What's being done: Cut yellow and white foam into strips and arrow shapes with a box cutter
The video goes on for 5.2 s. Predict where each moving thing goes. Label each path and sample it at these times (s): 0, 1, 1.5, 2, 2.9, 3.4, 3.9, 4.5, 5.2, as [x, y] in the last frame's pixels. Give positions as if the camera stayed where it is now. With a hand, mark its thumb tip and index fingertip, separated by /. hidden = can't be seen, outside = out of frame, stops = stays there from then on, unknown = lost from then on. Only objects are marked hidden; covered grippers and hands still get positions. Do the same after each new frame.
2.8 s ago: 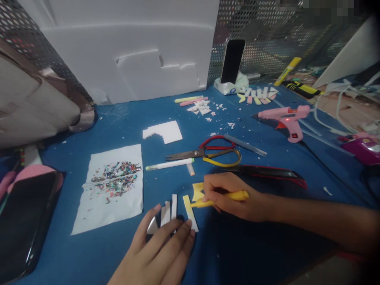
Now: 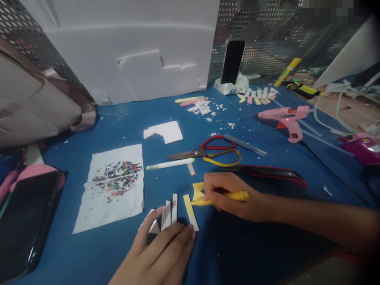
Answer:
yellow highlighter marker: [221, 199] [219, 195] [220, 198] [222, 206] [226, 214] [225, 217] [226, 217] [224, 214] [227, 216]
right hand: [205, 195]/[217, 202] [205, 191]/[219, 198] [206, 198]/[218, 205] [210, 207]/[223, 211] [210, 215]/[224, 216] [210, 223]/[219, 221] [211, 225]/[220, 223] stops

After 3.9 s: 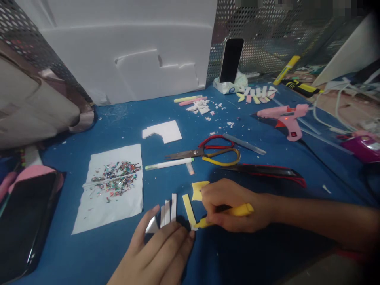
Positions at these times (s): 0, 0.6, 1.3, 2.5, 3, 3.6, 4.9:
yellow highlighter marker: [224, 216] [223, 213] [226, 215] [223, 211] [224, 211] [220, 205] [217, 201]
right hand: [210, 224]/[219, 222] [210, 222]/[220, 220] [212, 224]/[221, 222] [210, 216]/[224, 215] [210, 213]/[225, 214] [206, 207]/[219, 211] [203, 200]/[213, 204]

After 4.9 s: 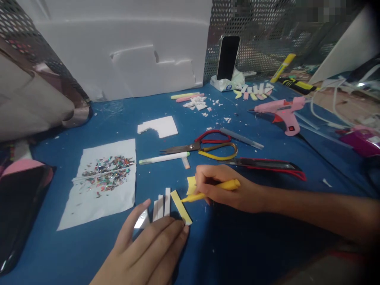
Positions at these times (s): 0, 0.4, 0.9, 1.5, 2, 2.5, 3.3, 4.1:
yellow highlighter marker: [211, 192] [217, 198] [215, 200] [217, 201] [216, 199] [212, 194] [215, 192] [210, 187]
left hand: [179, 250]/[192, 233] [177, 257]/[191, 236] [177, 257]/[193, 234] [179, 253]/[195, 235] [180, 247]/[193, 229] [177, 239]/[191, 228] [178, 244]/[191, 230] [180, 241]/[192, 226]
right hand: [197, 191]/[208, 196] [200, 196]/[214, 205] [200, 198]/[211, 203] [198, 198]/[209, 203] [197, 198]/[206, 201] [196, 196]/[202, 198] [197, 184]/[208, 193] [196, 187]/[204, 191]

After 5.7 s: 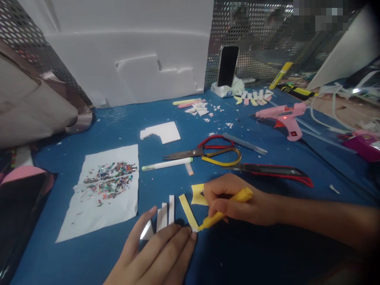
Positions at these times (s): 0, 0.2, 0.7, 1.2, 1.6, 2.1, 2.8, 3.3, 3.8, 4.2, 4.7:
yellow highlighter marker: [226, 211] [223, 206] [228, 211] [230, 213] [228, 214] [229, 213] [240, 199] [238, 198] [239, 200] [239, 205] [234, 201]
yellow-colored foam strip: [189, 213] [189, 213] [189, 213] [189, 213] [189, 215] [189, 214] [192, 218] [191, 223] [189, 224] [188, 231] [187, 232]
left hand: [185, 259]/[199, 240] [185, 257]/[199, 239] [186, 257]/[199, 239] [178, 248]/[193, 230] [167, 239]/[179, 201] [166, 238]/[177, 199] [164, 235]/[176, 202] [162, 244]/[186, 233] [173, 236]/[177, 223] [173, 238]/[176, 228] [173, 239]/[178, 227]
right hand: [208, 207]/[217, 215] [208, 208]/[215, 213] [210, 207]/[221, 220] [214, 208]/[222, 219] [210, 212]/[220, 218] [211, 211]/[220, 219] [225, 180]/[230, 209] [222, 180]/[230, 207] [224, 184]/[229, 209] [224, 189]/[229, 214] [218, 187]/[223, 208]

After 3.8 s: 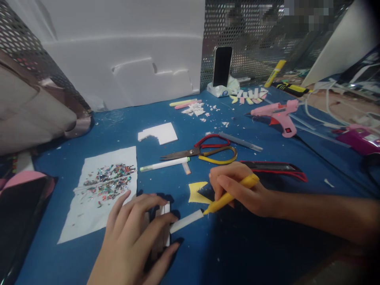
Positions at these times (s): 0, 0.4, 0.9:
yellow-colored foam strip: [186, 222] [185, 228] [184, 229]

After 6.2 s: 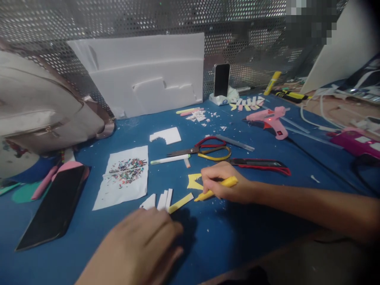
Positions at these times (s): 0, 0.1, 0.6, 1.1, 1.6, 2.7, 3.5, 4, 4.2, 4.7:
yellow-colored foam strip: hidden [181, 202] [181, 206] [188, 211] [188, 208] stops
right hand: [202, 183]/[211, 194] [202, 183]/[211, 194] [202, 181]/[211, 191] [202, 180]/[212, 191] [202, 183]/[208, 192] [205, 190]/[215, 193] [204, 187]/[215, 193] stops

